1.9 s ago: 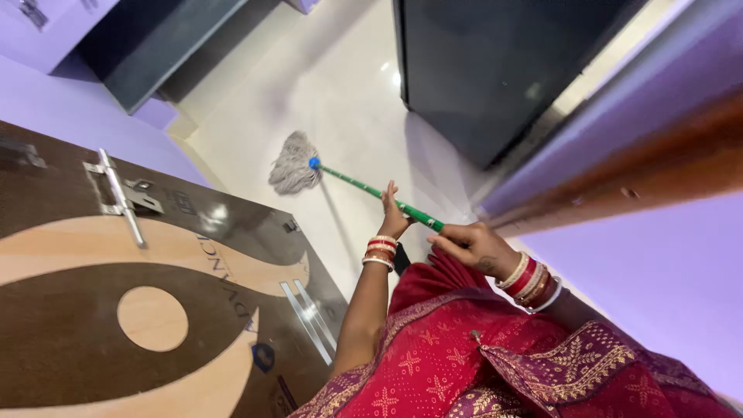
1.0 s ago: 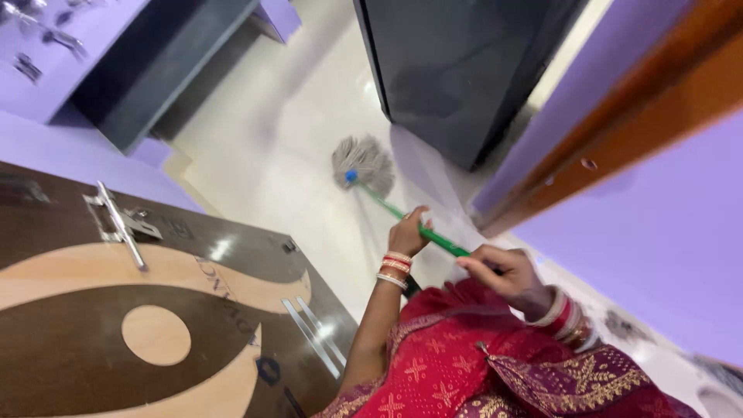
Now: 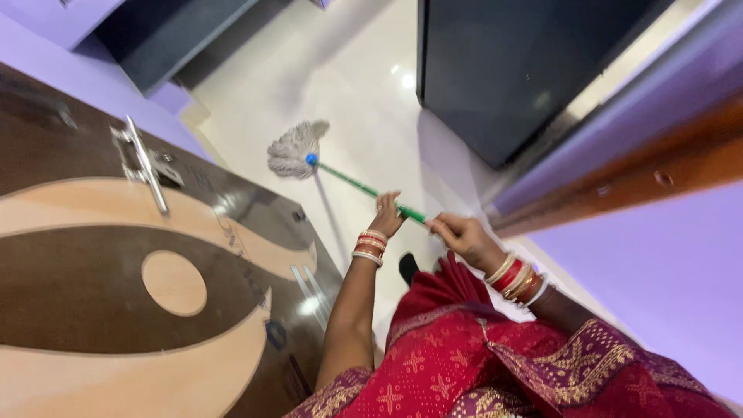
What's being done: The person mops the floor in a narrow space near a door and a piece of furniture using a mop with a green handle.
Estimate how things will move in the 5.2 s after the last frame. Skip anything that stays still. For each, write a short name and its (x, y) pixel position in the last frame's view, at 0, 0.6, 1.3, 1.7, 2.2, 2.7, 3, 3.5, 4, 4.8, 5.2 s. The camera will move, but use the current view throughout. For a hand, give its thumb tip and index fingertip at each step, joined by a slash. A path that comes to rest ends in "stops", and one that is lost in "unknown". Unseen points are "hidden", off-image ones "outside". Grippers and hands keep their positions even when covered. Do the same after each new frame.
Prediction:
string mop with green handle: (346, 179) (437, 244) (371, 256) (419, 311) (378, 271) (312, 177) (316, 165) (390, 205) (406, 220) (360, 127) (390, 157)
left hand: (407, 212)/(398, 190) (488, 285)/(482, 271) (430, 272)/(422, 255) (487, 308)/(485, 291) (438, 272)/(429, 247) (360, 227)/(344, 196) (366, 226)/(358, 193) (481, 273)/(473, 226) (477, 244)/(468, 247) (397, 203)/(386, 167) (425, 223)/(422, 197)
right hand: (431, 226)/(431, 235) (505, 380)/(501, 376) (483, 324)/(475, 327) outside (493, 397)/(503, 397) (338, 275)/(351, 272) (352, 248)/(359, 248) (499, 284)/(499, 291) (502, 329)/(499, 333) (386, 232)/(392, 230) (420, 265)/(425, 264)

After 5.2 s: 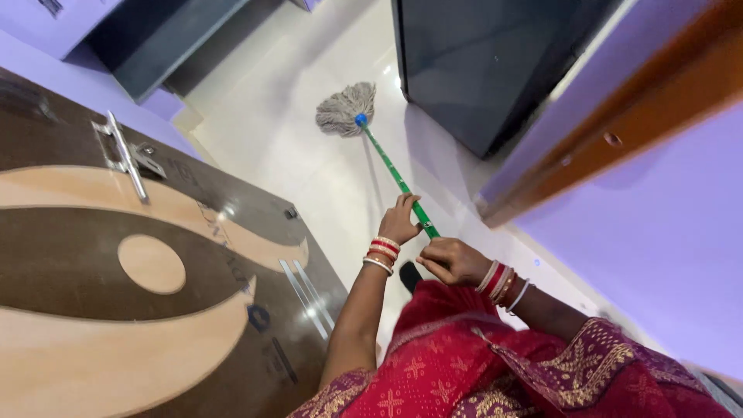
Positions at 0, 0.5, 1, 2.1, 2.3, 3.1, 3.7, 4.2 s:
string mop with green handle: (383, 157) (474, 234) (489, 256) (420, 351) (439, 372) (368, 312) (392, 295) (511, 362)
left hand: (422, 224)/(417, 197) (507, 300)/(509, 266) (501, 288)/(502, 283) (485, 363)/(463, 343) (508, 382)/(491, 375) (407, 306)/(403, 315) (463, 314)/(445, 284) (604, 412)/(582, 385)
right hand: (422, 263)/(427, 261) (540, 367)/(535, 361) (563, 416)/outside outside outside outside (519, 411)/(521, 410) outside

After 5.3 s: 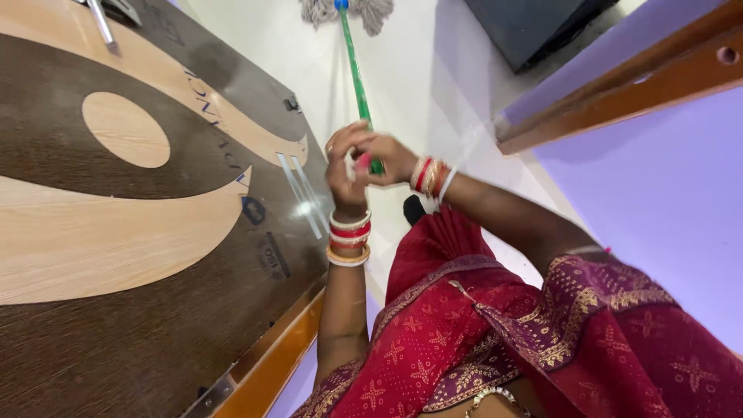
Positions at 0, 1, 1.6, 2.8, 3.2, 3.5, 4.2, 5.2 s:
string mop with green handle: (354, 70) (380, 106) (383, 36) (394, 93) (430, 175) (439, 217) (376, 125) (526, 185)
left hand: (366, 156)/(364, 135) (469, 205)/(465, 202) (442, 104)/(436, 118) (460, 160)/(458, 163) (486, 225)/(482, 227) (505, 293)/(503, 292) (404, 197)/(406, 194) (489, 243)/(497, 244)
right hand: (359, 175)/(358, 162) (391, 186)/(404, 178) (400, 111)/(403, 105) (416, 174)/(423, 170) (425, 227)/(434, 220) (419, 253)/(431, 250) (372, 172)/(379, 167) (457, 209)/(475, 208)

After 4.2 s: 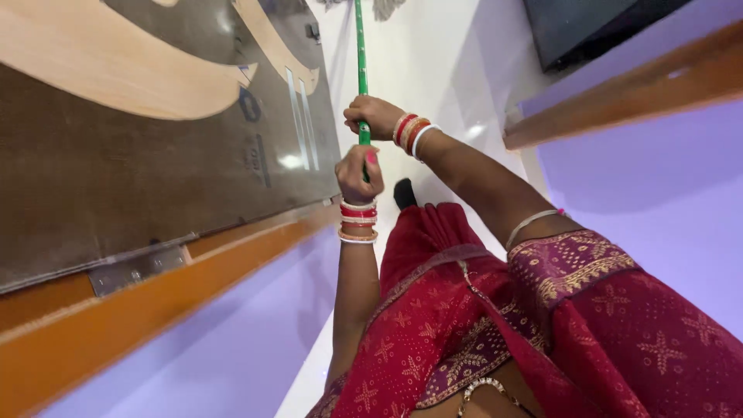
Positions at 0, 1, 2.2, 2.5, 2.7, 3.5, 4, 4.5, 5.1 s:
string mop with green handle: (362, 70) (503, 167) (384, 162) (368, 179) (401, 171) (437, 200) (393, 182) (374, 81) (375, 69)
left hand: (370, 154)/(374, 152) (440, 215)/(449, 219) (364, 282)/(370, 273) (354, 317)/(344, 304) (343, 306)/(334, 284) (353, 330)/(374, 314) (391, 308)/(401, 304) (389, 147)/(393, 132) (431, 168)/(438, 148)
right hand: (350, 127)/(359, 124) (426, 184)/(445, 187) (353, 190)/(369, 181) (344, 194)/(354, 194) (366, 184)/(376, 183) (384, 205)/(396, 209) (371, 202)/(375, 193) (362, 145)/(361, 136) (406, 158)/(400, 154)

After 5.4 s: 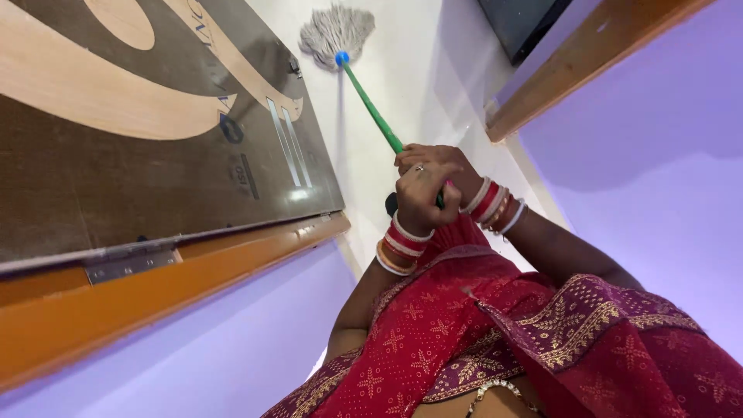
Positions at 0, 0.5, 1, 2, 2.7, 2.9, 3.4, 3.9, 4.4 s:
string mop with green handle: (368, 104) (355, 116) (327, 38) (436, 101) (435, 39) outside outside (465, 48) (470, 67)
left hand: (447, 183)/(454, 170) (389, 205)/(395, 199) (362, 111)/(361, 97) (462, 197)/(475, 180) (454, 115)/(455, 110) (431, 62)/(433, 50) (453, 44)/(460, 24) (572, 134)/(566, 80) (488, 131)/(498, 97)
right hand: (409, 179)/(406, 174) (364, 204)/(366, 193) (349, 124)/(348, 114) (422, 190)/(417, 177) (429, 130)/(426, 116) (415, 74)/(409, 61) (414, 63)/(418, 50) (494, 120)/(494, 98) (543, 158)/(534, 157)

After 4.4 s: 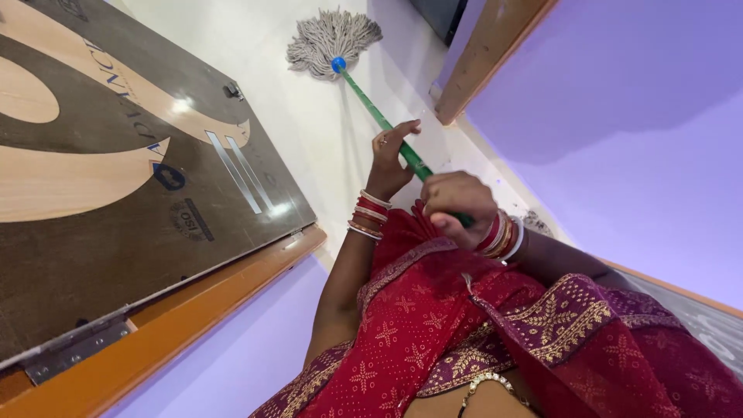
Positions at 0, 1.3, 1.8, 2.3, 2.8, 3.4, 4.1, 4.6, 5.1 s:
string mop with green handle: (369, 104) (293, 121) (331, 192) (340, 155) (302, 103) (363, 122) (464, 172) (369, 147) (346, 124)
left hand: (414, 159)/(416, 125) (334, 146)/(322, 129) (363, 213)/(342, 191) (368, 175)/(365, 154) (325, 138)/(317, 124) (414, 186)/(404, 149) (505, 201)/(501, 186) (396, 173)/(388, 164) (379, 168)/(370, 141)
right hand: (442, 215)/(436, 211) (355, 214)/(329, 214) (384, 339)/(361, 345) (378, 292)/(360, 288) (352, 202)/(332, 200) (453, 227)/(432, 228) (673, 264)/(643, 265) (450, 247)/(433, 246) (405, 226)/(395, 224)

